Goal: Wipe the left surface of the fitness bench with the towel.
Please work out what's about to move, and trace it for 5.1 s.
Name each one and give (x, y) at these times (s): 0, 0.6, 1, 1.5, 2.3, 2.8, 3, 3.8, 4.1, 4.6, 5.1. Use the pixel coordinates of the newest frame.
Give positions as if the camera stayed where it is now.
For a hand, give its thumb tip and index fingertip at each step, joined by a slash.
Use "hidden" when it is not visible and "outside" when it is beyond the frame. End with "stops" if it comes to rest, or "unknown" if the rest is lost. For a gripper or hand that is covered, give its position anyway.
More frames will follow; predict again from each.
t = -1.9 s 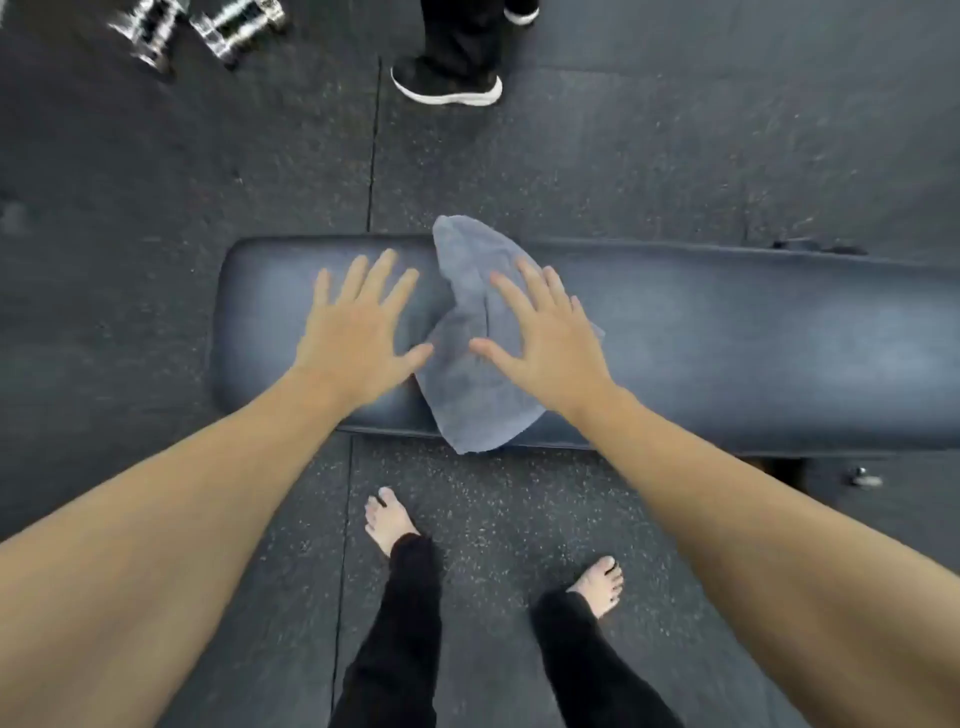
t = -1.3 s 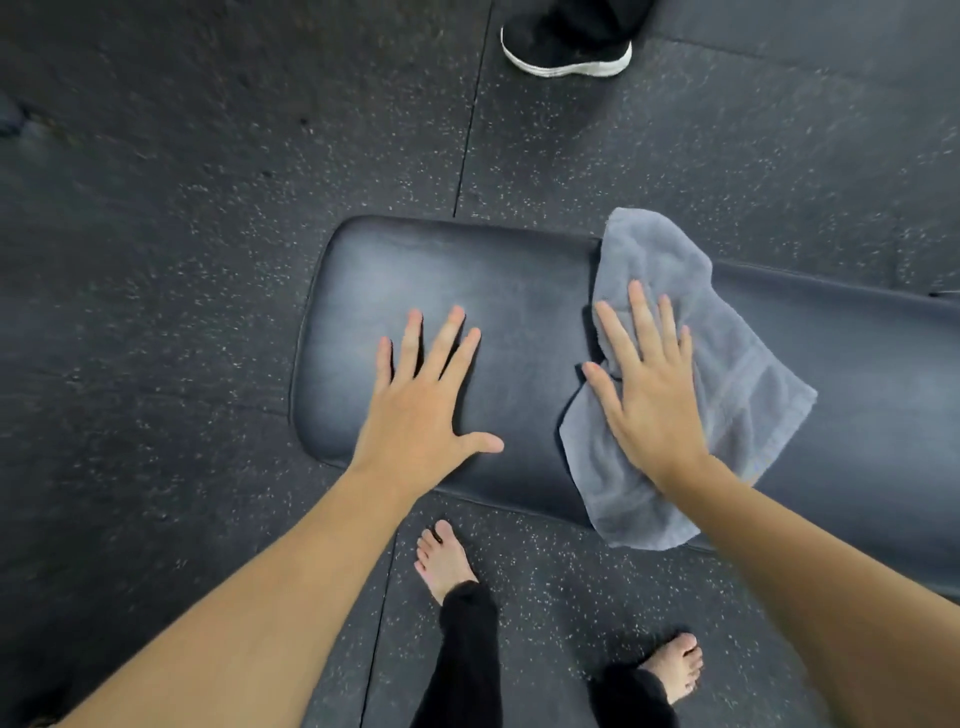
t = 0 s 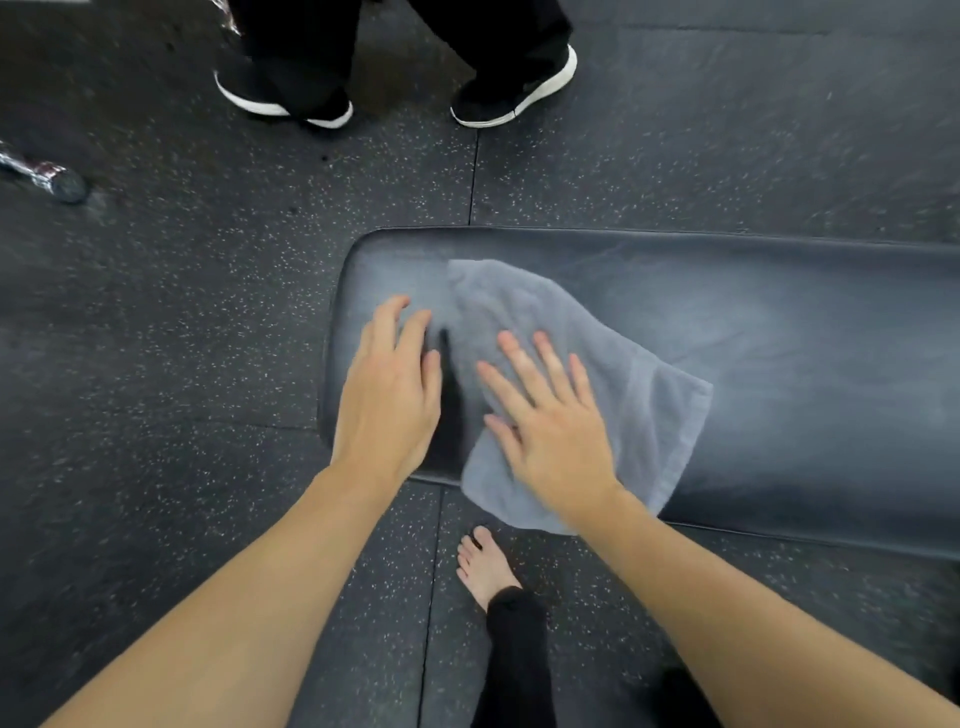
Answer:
gray towel: (570, 393) (843, 429) (662, 341) (846, 345) outside (809, 445) (732, 436) outside outside outside outside
left hand: (428, 351)/(425, 320) (621, 478)/(590, 312) (635, 481)/(584, 308) (640, 498)/(605, 317) (644, 473)/(624, 307) (636, 435)/(648, 328) (628, 379)/(634, 345) outside outside outside/(957, 363) outside
right hand: (494, 411)/(489, 361) (757, 418)/(763, 369) (576, 314)/(561, 279) (762, 292)/(749, 252) (919, 440)/(912, 389) (719, 438)/(716, 390) (653, 442)/(643, 396) outside outside outside/(934, 315) outside

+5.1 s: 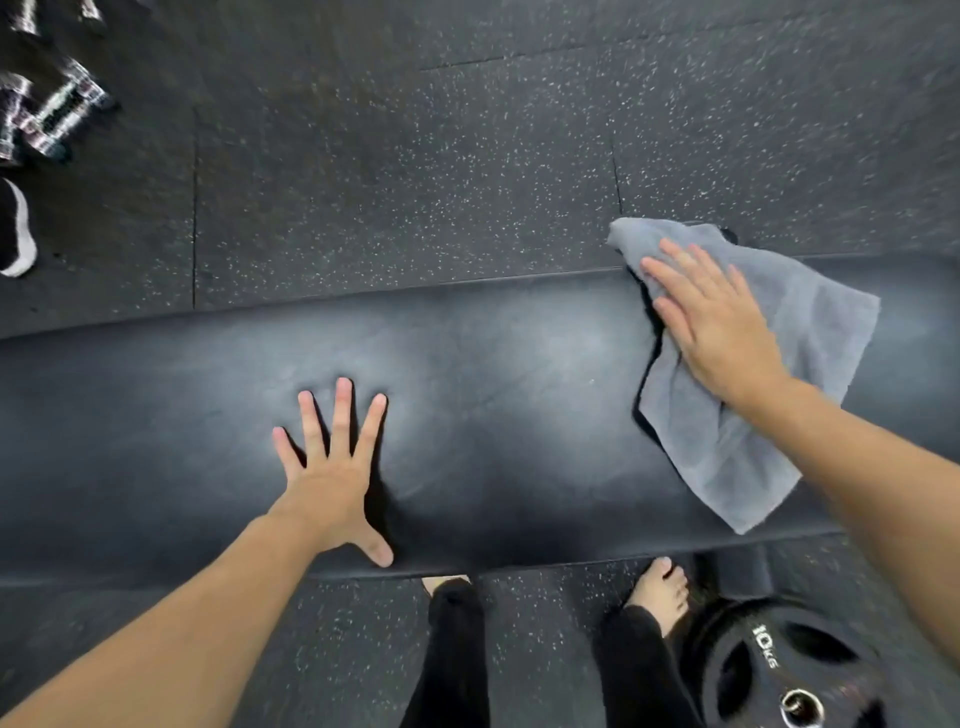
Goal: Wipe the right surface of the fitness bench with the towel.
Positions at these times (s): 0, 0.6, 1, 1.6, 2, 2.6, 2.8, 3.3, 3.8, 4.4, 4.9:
gray towel: (747, 360) (702, 438) (715, 444) (958, 392) (817, 395) (915, 350) (944, 373) (933, 353) (921, 319) (694, 316) (829, 300)
left hand: (400, 558)/(365, 392) (561, 476)/(559, 346) (652, 494)/(594, 328) (661, 499)/(594, 326) (659, 494)/(590, 323) (667, 494)/(596, 320) (670, 494)/(594, 322) (669, 492)/(593, 319) (658, 489)/(590, 322) (652, 488)/(591, 321) (609, 454)/(569, 323)
right hand: (659, 301)/(646, 268) (616, 449)/(601, 404) (644, 460)/(624, 413) (920, 402)/(901, 355) (718, 388)/(699, 345) (843, 273)/(823, 247) (918, 300)/(907, 262) (924, 244)/(918, 233) (819, 232)/(822, 260) (596, 271)/(605, 277) (732, 258)/(729, 265)

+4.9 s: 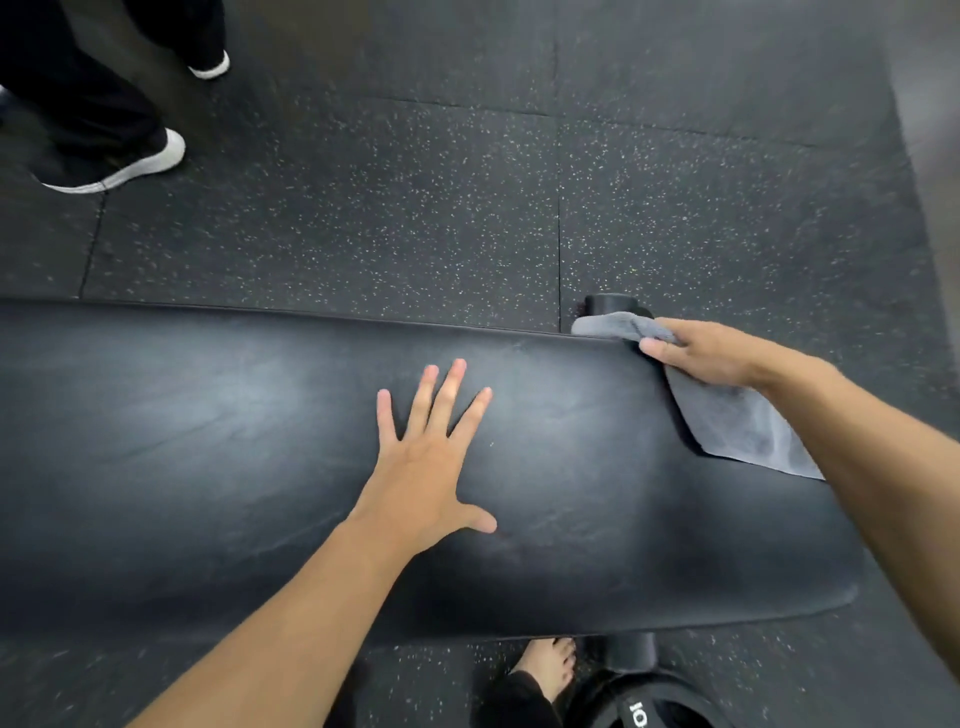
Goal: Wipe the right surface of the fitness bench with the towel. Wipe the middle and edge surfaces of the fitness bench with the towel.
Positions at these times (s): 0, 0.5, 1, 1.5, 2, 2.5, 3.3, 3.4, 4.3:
gray towel: (720, 398) (462, 347) (313, 340) (415, 358) (107, 328) (85, 318) outside outside outside
left hand: (499, 525)/(479, 383) (305, 468)/(210, 335) (300, 464)/(202, 338) (31, 442)/outside outside outside outside outside outside
right hand: (642, 343)/(641, 348) (379, 304)/(370, 320) (221, 302)/(226, 310) (343, 297)/(350, 313) (4, 285)/(50, 314) outside/(17, 313) outside outside outside

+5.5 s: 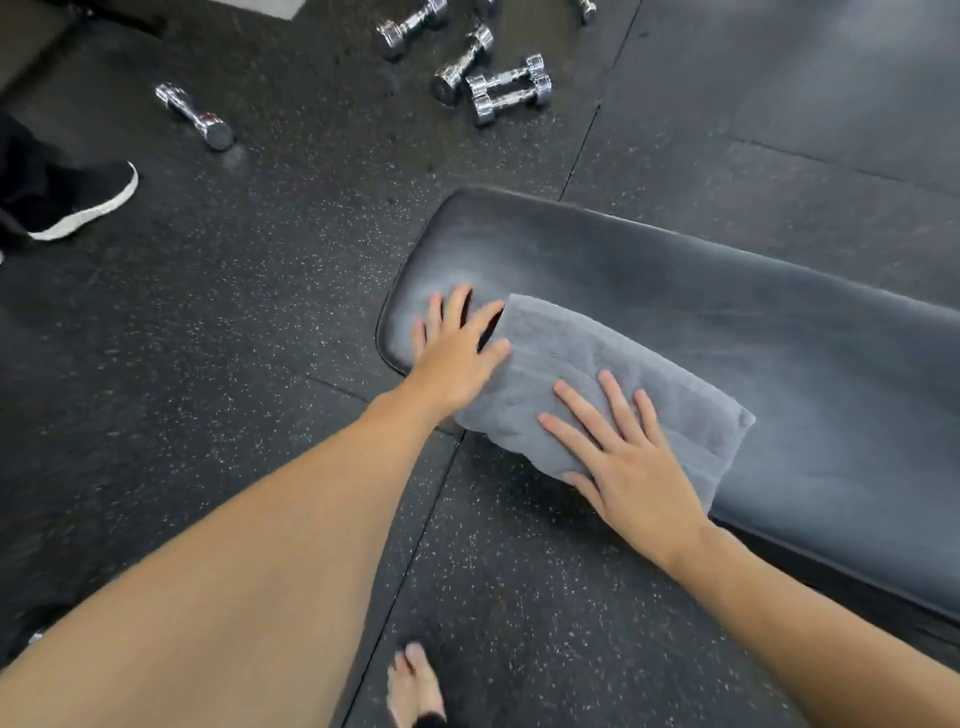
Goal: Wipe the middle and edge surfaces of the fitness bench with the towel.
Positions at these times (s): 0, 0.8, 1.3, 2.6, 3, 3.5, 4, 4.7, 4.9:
gray towel: (600, 405) (574, 410) (801, 524) outside outside outside outside outside outside
left hand: (505, 346)/(500, 302) (511, 332)/(511, 311) (645, 370)/(642, 345) (856, 508)/(878, 476) (938, 566)/outside outside outside outside outside
right hand: (568, 469)/(553, 411) (527, 436)/(548, 380) (778, 560)/(784, 493) outside outside outside outside outside outside

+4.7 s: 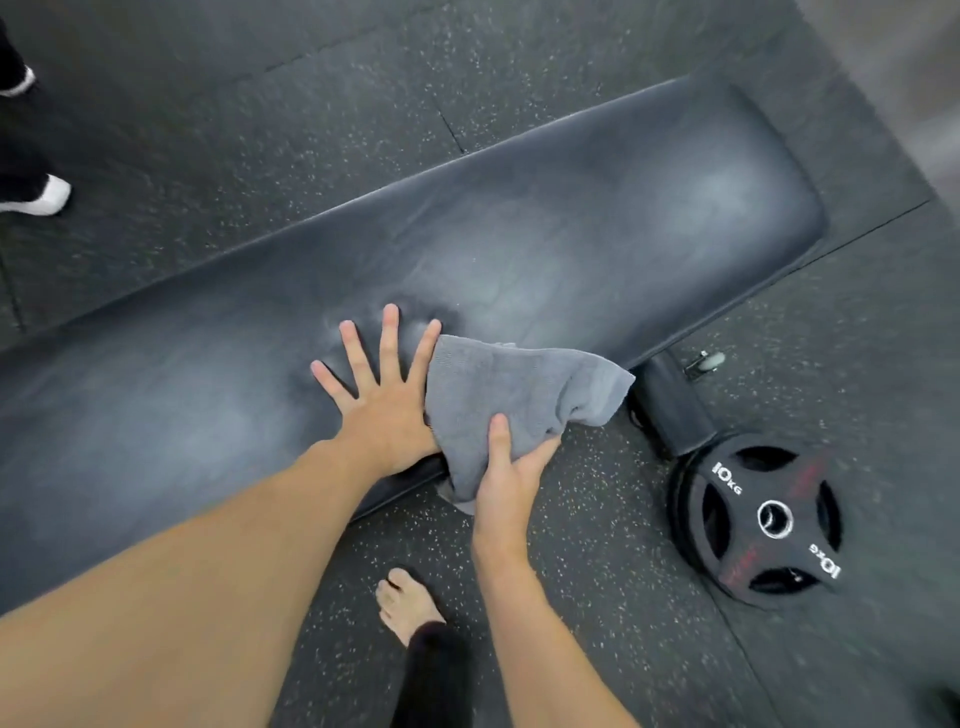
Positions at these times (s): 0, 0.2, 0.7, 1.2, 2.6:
gray towel: (513, 405) (515, 405) (721, 294) (805, 196) (617, 112)
left hand: (464, 426)/(433, 321) (468, 424)/(429, 317) (675, 268)/(585, 168) (704, 262)/(583, 168) (688, 264)/(574, 169)
right hand: (500, 412)/(561, 397) (507, 411)/(562, 398) (721, 294)/(738, 280) (816, 195)/(801, 183) (590, 93)/(581, 109)

